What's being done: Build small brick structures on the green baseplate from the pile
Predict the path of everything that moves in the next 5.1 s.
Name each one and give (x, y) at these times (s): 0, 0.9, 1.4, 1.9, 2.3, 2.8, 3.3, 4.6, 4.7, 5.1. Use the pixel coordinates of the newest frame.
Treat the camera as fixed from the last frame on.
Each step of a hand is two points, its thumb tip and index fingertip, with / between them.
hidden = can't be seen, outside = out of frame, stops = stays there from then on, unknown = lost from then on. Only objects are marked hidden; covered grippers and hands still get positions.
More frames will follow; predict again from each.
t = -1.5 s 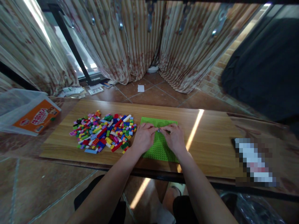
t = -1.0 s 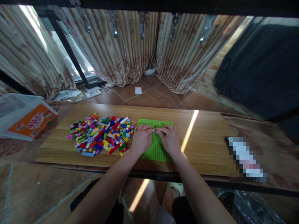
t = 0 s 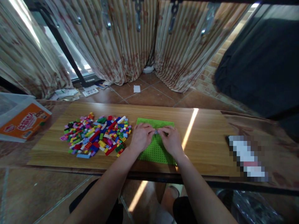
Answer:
left hand: (154, 132)/(156, 133) (155, 133)/(156, 133) (146, 134)/(150, 124) (149, 133)/(152, 131) (149, 133)/(152, 131) (147, 131)/(152, 130) (148, 130)/(151, 132) (143, 128)/(148, 126) (140, 126)/(144, 124) (121, 118)/(125, 117)
right hand: (159, 130)/(157, 131) (159, 133)/(158, 133) (170, 129)/(168, 126) (167, 130)/(165, 127) (158, 131)/(156, 129) (154, 131)/(152, 132) (153, 131)/(152, 132) (157, 134)/(156, 133) (159, 133)/(158, 132) (159, 135)/(158, 130)

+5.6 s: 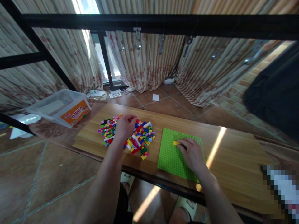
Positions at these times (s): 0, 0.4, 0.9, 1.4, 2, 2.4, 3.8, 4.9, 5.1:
long red brick: hidden hidden hidden (165, 132) (178, 143) (178, 144) stops
left hand: (136, 119)/(137, 118) (137, 124)/(140, 124) (136, 128)/(138, 127) (161, 133)/(165, 130) (174, 144)/(180, 139) (174, 145)/(180, 140) (171, 142)/(171, 145) (173, 142)/(171, 140) (173, 142)/(171, 141)
right hand: (177, 144)/(176, 143) (177, 143)/(177, 140) (184, 141)/(181, 140) (199, 138)/(196, 136) (182, 146)/(180, 141) (183, 147)/(179, 143) (182, 147)/(179, 147) (182, 144)/(184, 143) (182, 144)/(183, 143)

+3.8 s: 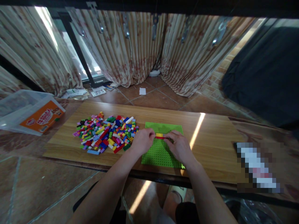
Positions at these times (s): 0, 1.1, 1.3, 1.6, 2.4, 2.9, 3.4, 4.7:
left hand: (154, 135)/(155, 138) (157, 134)/(155, 133) (157, 135)/(155, 134) (157, 134)/(156, 135) (157, 135)/(156, 135) (154, 131)/(155, 134) (128, 117)/(131, 119) (133, 121)/(136, 123)
right hand: (165, 138)/(162, 139) (165, 135)/(167, 134) (165, 135)/(167, 134) (165, 135)/(166, 134) (165, 135)/(165, 135) (174, 129)/(171, 132) (168, 130)/(166, 132) (149, 136)/(150, 130)

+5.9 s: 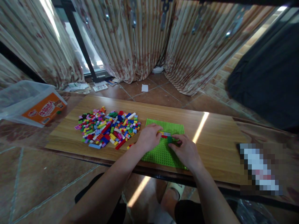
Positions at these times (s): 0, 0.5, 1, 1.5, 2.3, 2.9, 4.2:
left hand: (160, 133)/(163, 131) (163, 134)/(164, 133) (166, 135)/(164, 132) (166, 134)/(164, 133) (166, 135)/(164, 134) (168, 140)/(166, 132) (168, 140)/(165, 133)
right hand: (171, 143)/(171, 137) (169, 143)/(169, 137) (170, 142)/(169, 137) (170, 142)/(168, 136) (173, 148)/(168, 139) (181, 139)/(176, 135) (171, 141)/(169, 137)

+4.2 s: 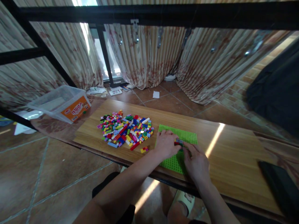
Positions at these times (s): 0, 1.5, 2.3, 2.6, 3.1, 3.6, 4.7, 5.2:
left hand: (181, 147)/(178, 140) (147, 134)/(149, 135) (179, 150)/(180, 150) (180, 151)/(181, 148) (181, 151)/(180, 148) (181, 151)/(181, 146) (180, 152)/(179, 148) (179, 152)/(179, 149)
right hand: (185, 148)/(182, 144) (181, 141)/(178, 140) (192, 147)/(187, 147) (186, 153)/(183, 151) (184, 155)/(182, 152) (183, 155)/(183, 154) stops

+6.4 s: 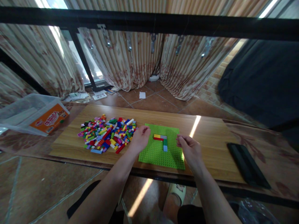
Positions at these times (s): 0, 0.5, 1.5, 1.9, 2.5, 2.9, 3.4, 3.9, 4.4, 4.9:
small pink brick: (146, 129) (158, 141) hidden hidden hidden hidden hidden hidden (165, 147) (163, 147)
left hand: (149, 130)/(151, 130) (158, 142)/(159, 137) (164, 149)/(164, 146) (162, 149)/(164, 142) (163, 148)/(165, 141) stops
right hand: (179, 137)/(177, 137) (173, 142)/(171, 141) (171, 144)/(168, 146) (168, 146)/(167, 147) (169, 143)/(169, 147) (167, 145)/(168, 147) stops

